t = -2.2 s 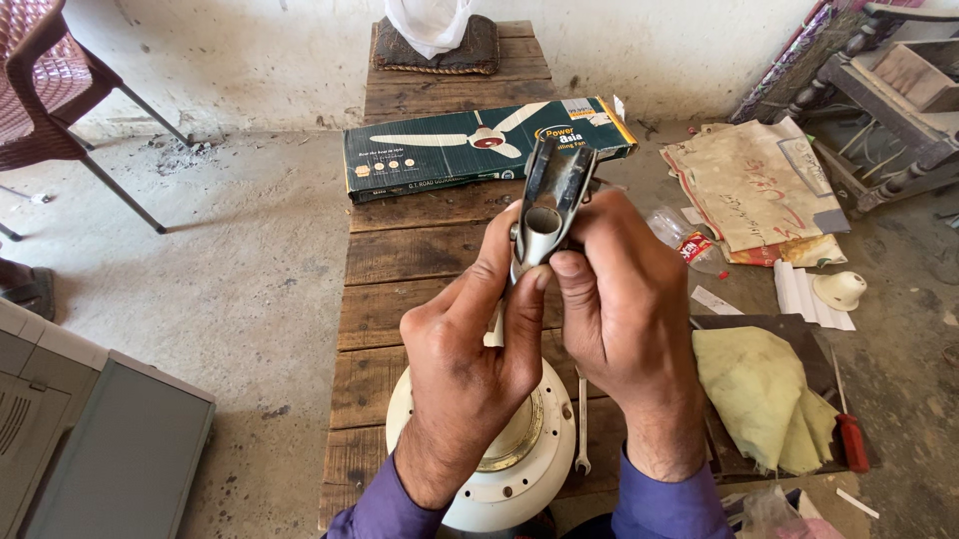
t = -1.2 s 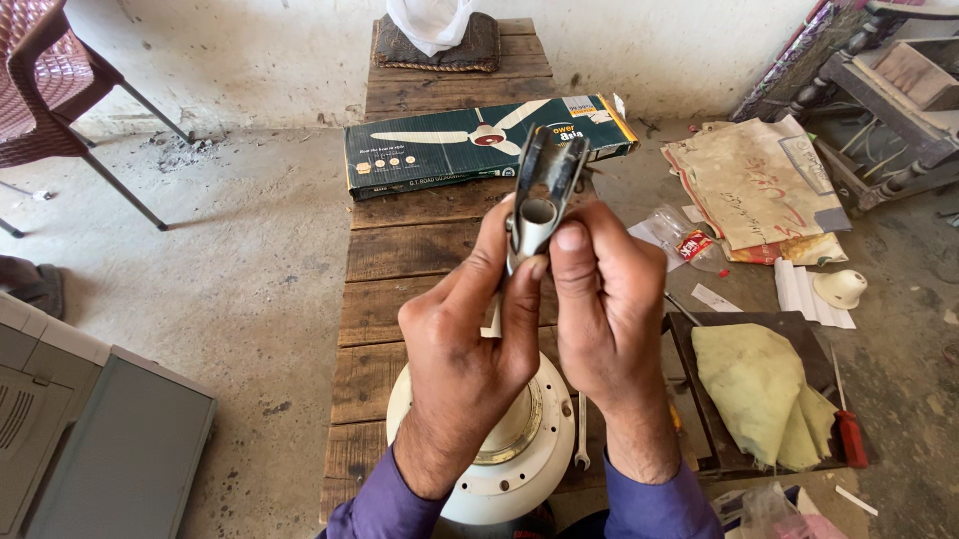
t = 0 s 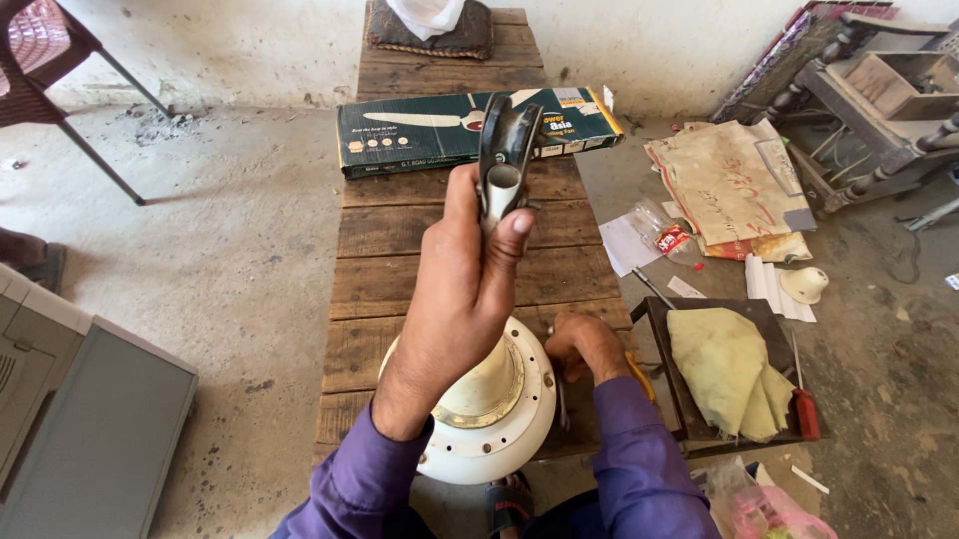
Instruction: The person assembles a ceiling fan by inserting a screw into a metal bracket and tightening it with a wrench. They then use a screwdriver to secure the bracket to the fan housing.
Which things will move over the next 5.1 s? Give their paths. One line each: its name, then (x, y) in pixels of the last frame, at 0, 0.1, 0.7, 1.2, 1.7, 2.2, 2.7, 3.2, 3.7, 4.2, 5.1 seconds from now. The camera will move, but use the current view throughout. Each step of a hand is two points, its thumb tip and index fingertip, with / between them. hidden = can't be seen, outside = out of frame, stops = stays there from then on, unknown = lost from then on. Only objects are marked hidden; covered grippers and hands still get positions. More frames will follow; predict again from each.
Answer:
silver combination wrench: (562, 395) (561, 370) hidden (498, 271) (486, 255) (493, 250) (505, 280) (495, 287) (492, 252) (515, 303) (508, 271)
left hand: (526, 210)/(507, 184) (530, 215)/(509, 183) (544, 218)/(524, 173) (520, 216)/(493, 162) (507, 222)/(503, 141) (521, 217)/(512, 164) (518, 214)/(503, 160) (519, 215)/(501, 159) (513, 213)/(501, 159) (522, 217)/(510, 163) (520, 210)/(505, 155)
right hand: (552, 356)/(562, 358) (553, 333)/(564, 335) (557, 225)/(543, 227) (530, 239)/(525, 223) (537, 246)/(540, 181) (528, 258)/(531, 191) (540, 277)/(549, 220) (531, 277)/(521, 242) (525, 269)/(520, 216) (552, 282)/(523, 254) (539, 271)/(524, 238)

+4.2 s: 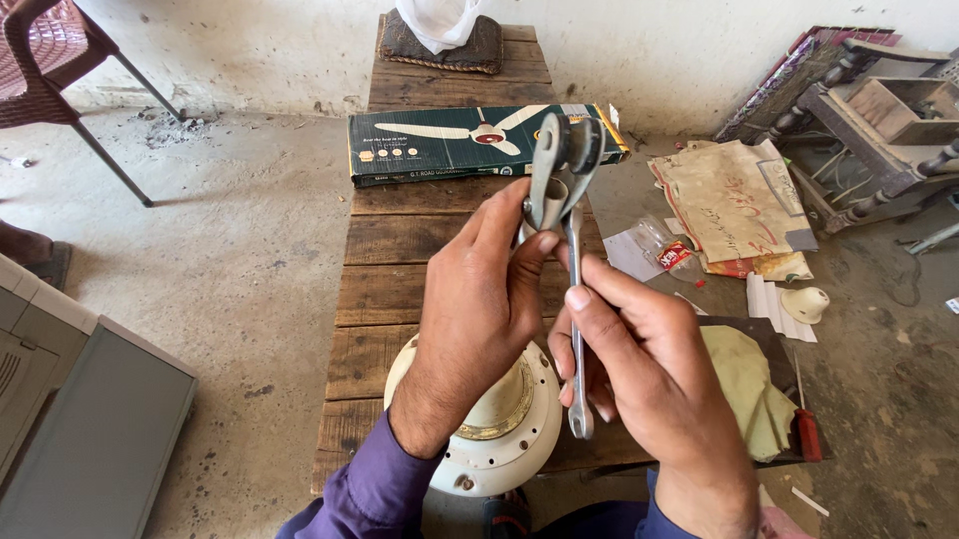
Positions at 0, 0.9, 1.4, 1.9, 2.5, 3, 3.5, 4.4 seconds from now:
silver combination wrench: (577, 322) (564, 295) (579, 303) (543, 265) (560, 287) (591, 305) (530, 261) (530, 244)
left hand: (545, 233)/(537, 180) (544, 226)/(533, 172) (540, 224)/(527, 174) (535, 221)/(523, 170) (542, 226)/(529, 176) (543, 224)/(539, 173) (514, 210)/(509, 170) (514, 216)/(498, 169)
right hand: (574, 298)/(543, 268) (559, 286)/(544, 253) (576, 280)/(546, 251) (541, 277)/(532, 248) (555, 289)/(536, 263) (590, 278)/(550, 257) (533, 284)/(546, 201) (524, 267)/(545, 188)

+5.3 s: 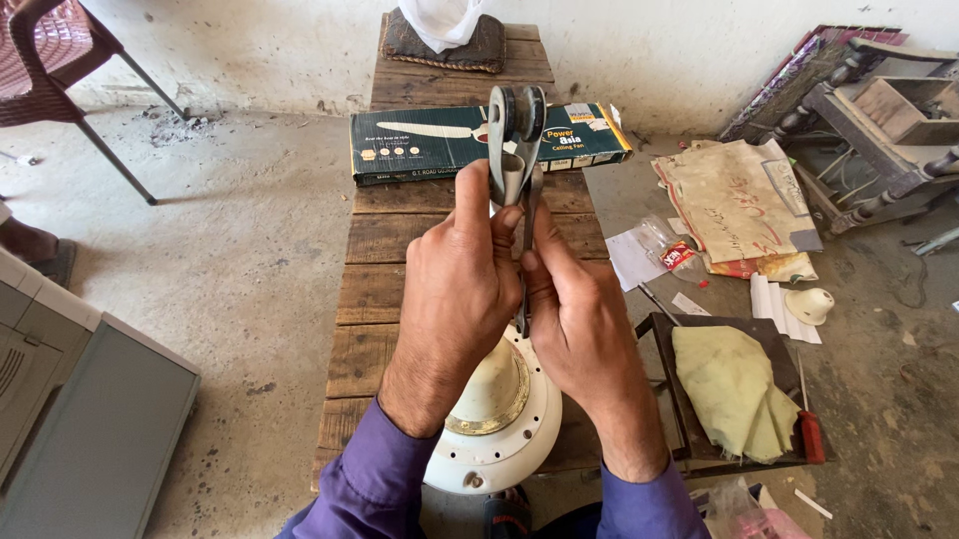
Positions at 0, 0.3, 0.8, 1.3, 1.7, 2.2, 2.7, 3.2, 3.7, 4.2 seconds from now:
silver combination wrench: (527, 252) (564, 287) (537, 259) (562, 302) (568, 308) (597, 273) (588, 301) (624, 316) (630, 319) (713, 311)
red and yellow handled pliers: hidden hidden hidden hidden hidden hidden (629, 382) (629, 382) (629, 382) (638, 363)
left hand: (509, 204)/(493, 173) (523, 214)/(510, 179) (516, 219)/(509, 172) (519, 228)/(515, 175) (522, 231)/(518, 173) (522, 220)/(514, 178) (542, 234)/(519, 232) (558, 254)/(532, 238) (561, 262)/(530, 232) (508, 299)/(458, 278)
right hand: (529, 255)/(535, 184) (560, 268)/(540, 222) (540, 262)/(532, 229) (556, 276)/(527, 264) (562, 277)/(527, 256) (589, 268)/(575, 241) (594, 302)/(594, 307) (603, 338)/(639, 324) (623, 347)/(646, 337) (682, 334)/(688, 331)

